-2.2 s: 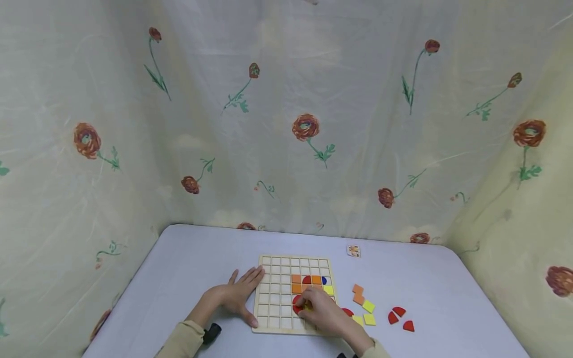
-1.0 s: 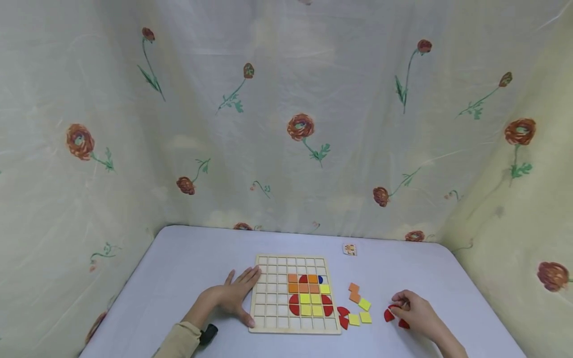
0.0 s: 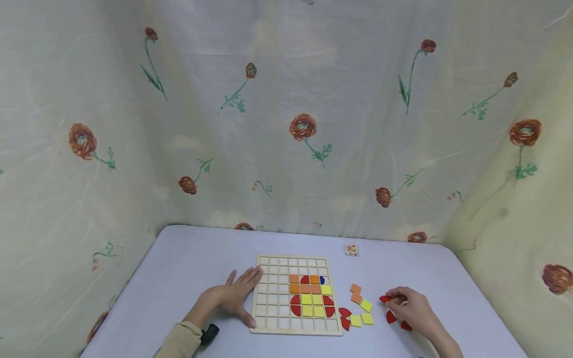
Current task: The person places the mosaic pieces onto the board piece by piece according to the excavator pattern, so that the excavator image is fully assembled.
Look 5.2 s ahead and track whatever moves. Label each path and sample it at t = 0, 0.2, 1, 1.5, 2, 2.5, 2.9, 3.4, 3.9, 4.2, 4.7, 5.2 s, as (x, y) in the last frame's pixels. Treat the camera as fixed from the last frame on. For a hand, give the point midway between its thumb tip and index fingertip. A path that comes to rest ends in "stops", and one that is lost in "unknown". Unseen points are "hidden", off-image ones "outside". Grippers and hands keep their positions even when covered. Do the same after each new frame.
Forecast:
red quarter-circle tile: (386, 298) (364, 290) (297, 271) stops
yellow square tile: (366, 305) (366, 305) (366, 305) (366, 305) (366, 305) (366, 305) (366, 302) (354, 289) (313, 270) (303, 270) stops
right hand: (385, 292) (365, 283) (303, 265) (299, 263) (311, 264) (360, 292) (366, 296) (352, 284) (315, 266) (308, 264) (307, 262) (320, 265)

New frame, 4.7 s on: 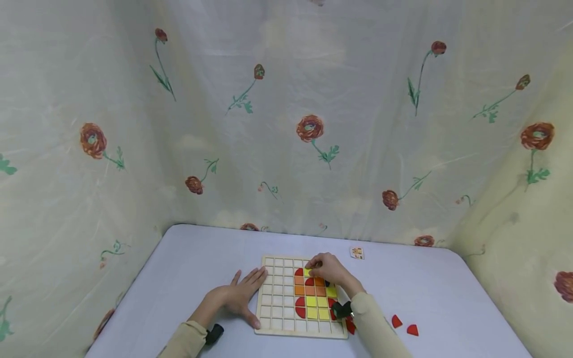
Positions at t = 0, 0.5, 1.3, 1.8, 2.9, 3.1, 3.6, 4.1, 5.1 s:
red quarter-circle tile: (397, 321) (397, 322) (397, 322) (395, 319) (389, 313) (382, 305) (337, 276) (320, 270) (318, 273)
right hand: (312, 264) (325, 267) (395, 315) (393, 311) (384, 307) (377, 299) (336, 273) (321, 266) (327, 265)

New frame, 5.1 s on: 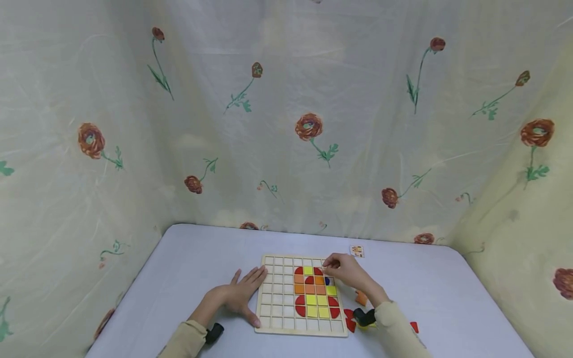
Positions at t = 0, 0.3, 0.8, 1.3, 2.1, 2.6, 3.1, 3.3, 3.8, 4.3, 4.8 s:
yellow square tile: (372, 320) (372, 320) (373, 322) (364, 311) (295, 280) (288, 279) stops
right hand: (327, 264) (347, 282) (371, 314) (362, 304) (299, 274) (292, 272) (294, 271) (306, 270) (346, 295) (357, 313) (363, 291)

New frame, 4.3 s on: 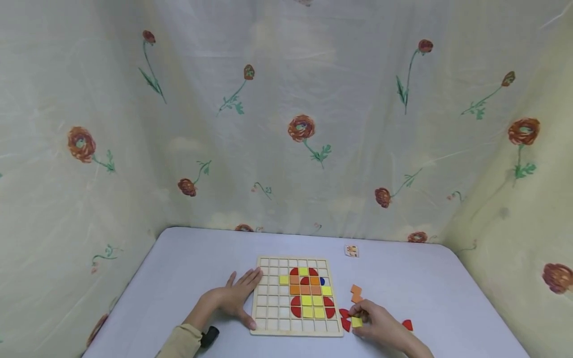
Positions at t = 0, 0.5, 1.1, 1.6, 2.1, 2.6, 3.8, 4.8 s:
orange square tile: (355, 289) (355, 289) (355, 288) (346, 285) (296, 279) (276, 280) stops
right hand: (352, 312) (358, 291) (353, 282) (344, 279) (300, 273) (280, 273) (324, 286) (403, 313)

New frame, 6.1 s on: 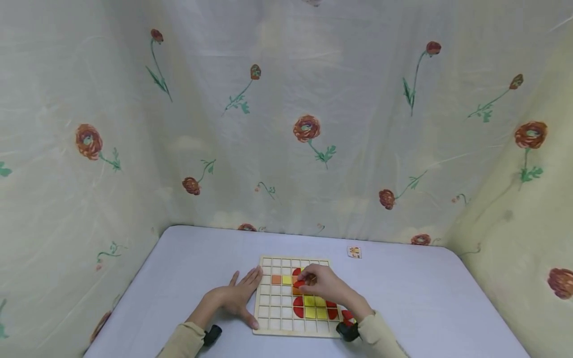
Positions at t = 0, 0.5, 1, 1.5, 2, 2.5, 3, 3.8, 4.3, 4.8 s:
red quarter-circle tile: (299, 283) (270, 278) stops
orange square tile: (359, 302) (359, 302) (359, 302) (359, 302) (359, 302) (360, 301) (360, 301) (321, 291) (270, 291) (266, 289)
right hand: (303, 279) (276, 272) (273, 272) (273, 272) (286, 272) (334, 284) (360, 292) (324, 283) (278, 285) (271, 281)

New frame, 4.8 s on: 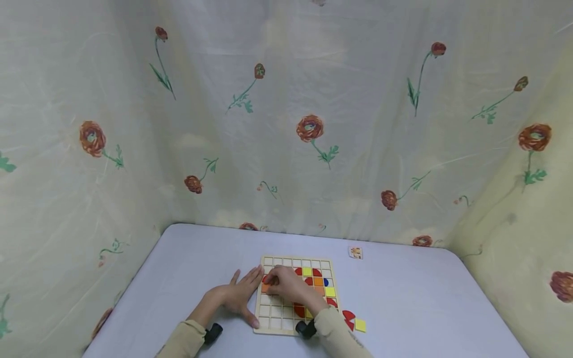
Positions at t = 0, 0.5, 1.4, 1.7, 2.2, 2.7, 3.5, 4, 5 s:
yellow square tile: (360, 325) (360, 325) (360, 325) (360, 323) (359, 321) (307, 310) (264, 299) stops
right hand: (272, 281) (279, 281) (362, 312) (362, 314) (359, 312) (311, 304) (271, 293) (272, 292) (344, 300)

